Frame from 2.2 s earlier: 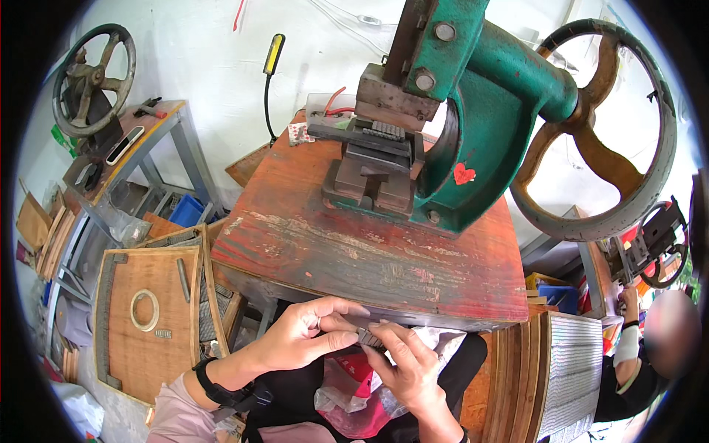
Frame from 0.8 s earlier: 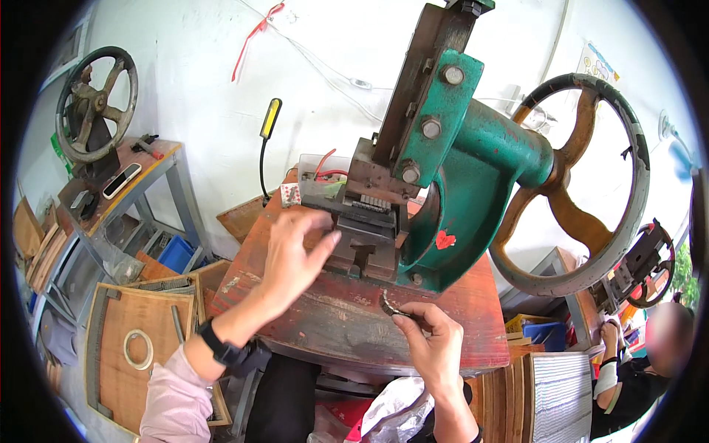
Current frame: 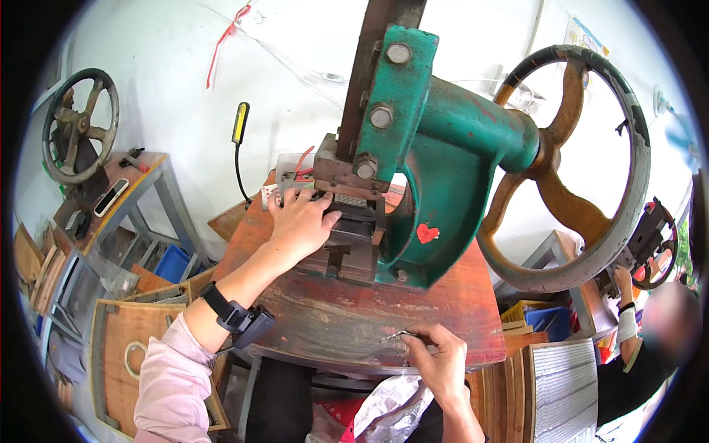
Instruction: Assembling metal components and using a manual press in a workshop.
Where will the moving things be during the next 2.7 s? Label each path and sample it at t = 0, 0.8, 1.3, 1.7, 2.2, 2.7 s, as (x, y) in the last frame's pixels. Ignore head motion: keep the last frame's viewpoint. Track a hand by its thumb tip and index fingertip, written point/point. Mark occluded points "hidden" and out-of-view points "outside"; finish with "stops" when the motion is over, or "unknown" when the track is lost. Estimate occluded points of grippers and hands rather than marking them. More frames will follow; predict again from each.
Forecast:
small curved metal link strip: (399, 334) (402, 319) (352, 212) hidden hidden hidden
flat dark metal bar: (332, 210) (326, 208) (303, 210) (315, 209) (328, 210) (328, 211)
left hand: (334, 215)/(329, 197) (330, 216)/(312, 189) (293, 215)/(282, 196) (308, 216)/(293, 197) (329, 215)/(316, 199) (332, 215)/(329, 199)
right hand: (406, 338)/(411, 332) (405, 320)/(408, 311) (362, 216)/(366, 210) (368, 213)/(371, 204) (398, 259)/(399, 248) (590, 194)/(593, 176)

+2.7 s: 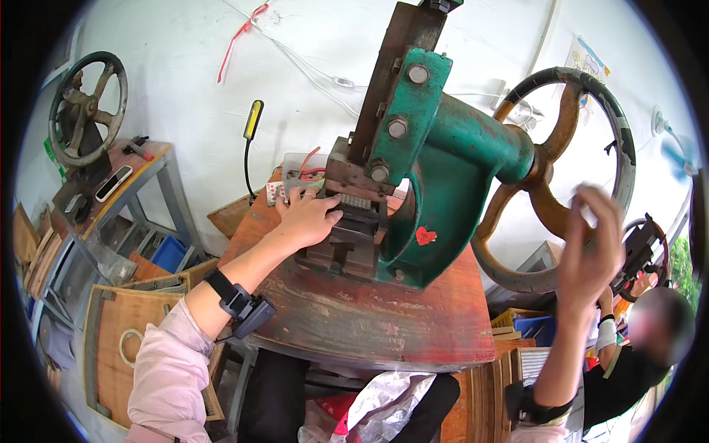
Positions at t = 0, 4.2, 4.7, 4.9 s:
flat dark metal bar: (335, 210) (304, 275) (283, 315) (283, 315)
left hand: (339, 214)/(336, 199) (290, 282)/(275, 258) (343, 212)/(331, 190) (357, 217)/(346, 194)

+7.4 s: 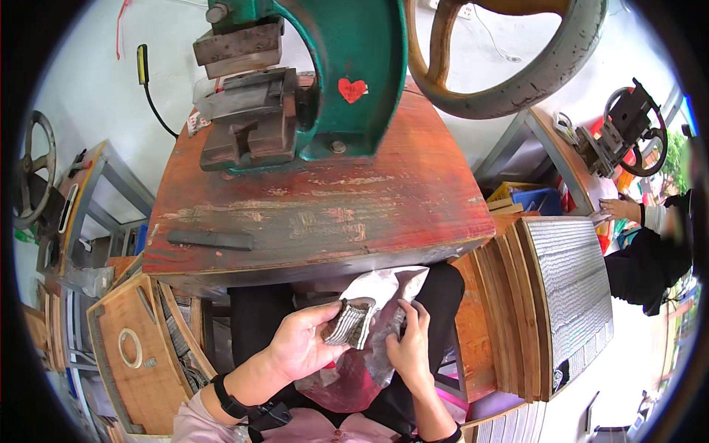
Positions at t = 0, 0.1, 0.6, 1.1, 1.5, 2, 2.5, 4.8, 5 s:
stack of metal link strips: hidden hidden hidden (96, 313) (96, 313) (96, 313) (96, 313) (104, 321) (113, 335)
clear and red plastic bag: (363, 349) (365, 348) (379, 327) (345, 317) (343, 313) (343, 319) (339, 323) (346, 319) (339, 325)
left hand: (332, 303)/(361, 302) (345, 307)/(370, 306) (369, 336)/(377, 336) (133, 390)/(129, 380) (147, 435)/(147, 427) (147, 430)/(147, 426) (146, 429)/(147, 424) (113, 331)/(104, 313) (123, 342)/(107, 326)
right hand: (396, 333)/(406, 301) (403, 338)/(408, 305) (418, 334)/(422, 311) (409, 291)/(415, 277) (370, 274)/(378, 259) (368, 283)/(375, 269) (354, 288)/(360, 272) (330, 308)/(331, 299) (325, 308)/(325, 305)

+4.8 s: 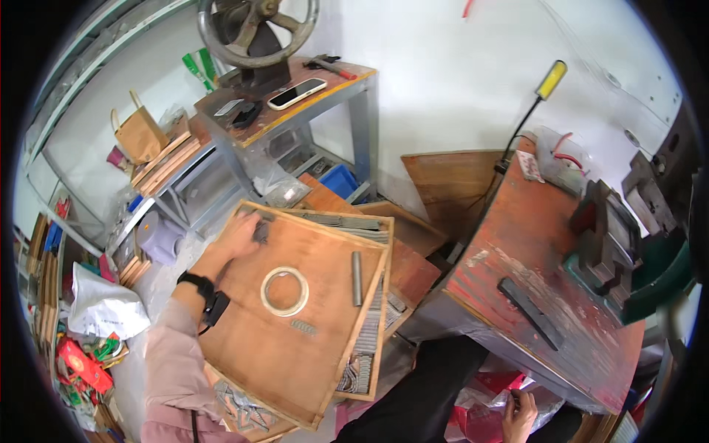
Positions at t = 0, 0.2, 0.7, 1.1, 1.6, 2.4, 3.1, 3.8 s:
stack of metal link strips: (260, 231) (258, 250) (527, 340) (580, 360) (584, 358) (624, 228) stops
flat dark metal bar: (531, 312) (531, 312) (531, 312) (531, 312) (531, 312) (531, 312) (580, 266) (596, 218)
left hand: (257, 244)/(262, 219) (260, 262)/(252, 232) (486, 356)/(513, 289) (555, 366)/(584, 332) (557, 369)/(585, 330) (610, 231)/(605, 158) (563, 271)/(573, 251) (602, 232)/(592, 202)
right hand: (511, 398)/(515, 391) (509, 397)/(510, 394) (565, 397)/(590, 372) (567, 375)/(599, 334) (596, 354)/(597, 331) (614, 245)/(635, 226) (625, 250)/(646, 233) (621, 367)/(635, 351)

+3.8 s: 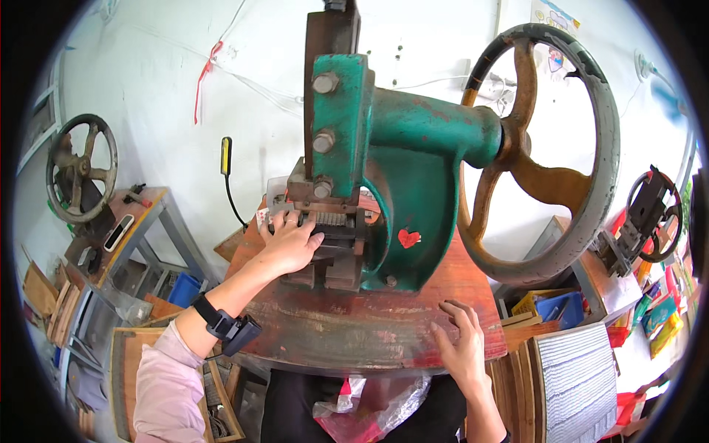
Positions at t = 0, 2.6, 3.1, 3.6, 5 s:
flat dark metal bar: (312, 230) (316, 231) (313, 231) (317, 231) (295, 301)
large three-spoke press handwheel: (527, 148) (557, 144) (530, 145) (535, 146) (551, 147)
left hand: (322, 238)/(312, 218) (327, 235)/(328, 226) (324, 234)/(320, 227) (331, 235)/(319, 226) (334, 234)/(320, 212)
right hand: (436, 327)/(445, 305) (601, 269)/(619, 257) (550, 146)/(541, 161) (589, 67)/(599, 103) (572, 40)/(592, 56)

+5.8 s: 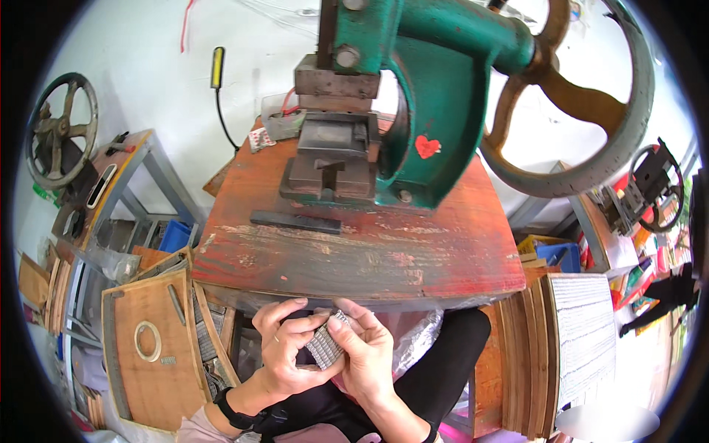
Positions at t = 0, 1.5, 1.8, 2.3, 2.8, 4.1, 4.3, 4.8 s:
stack of metal link strips: (328, 341) (325, 302) (339, 280) (333, 272) (235, 295) (338, 270) (347, 272) (348, 274)
cylindrical steel rod: (176, 305) (176, 305) (176, 305) (176, 305) (176, 305) (406, 304) (421, 257) (356, 229)
left hand: (341, 348)/(316, 336) (305, 303)/(317, 300) (343, 291)/(330, 257) (341, 294)/(336, 242) (252, 311)/(233, 270) (351, 282)/(334, 246) (354, 288)/(334, 251) (356, 291)/(337, 254)
right hand: (331, 323)/(335, 301) (359, 310)/(358, 291) (366, 298)/(377, 257) (334, 295)/(338, 264) (295, 337)/(292, 321) (413, 308)/(415, 290) (427, 265)/(432, 246) (352, 248)/(358, 224)

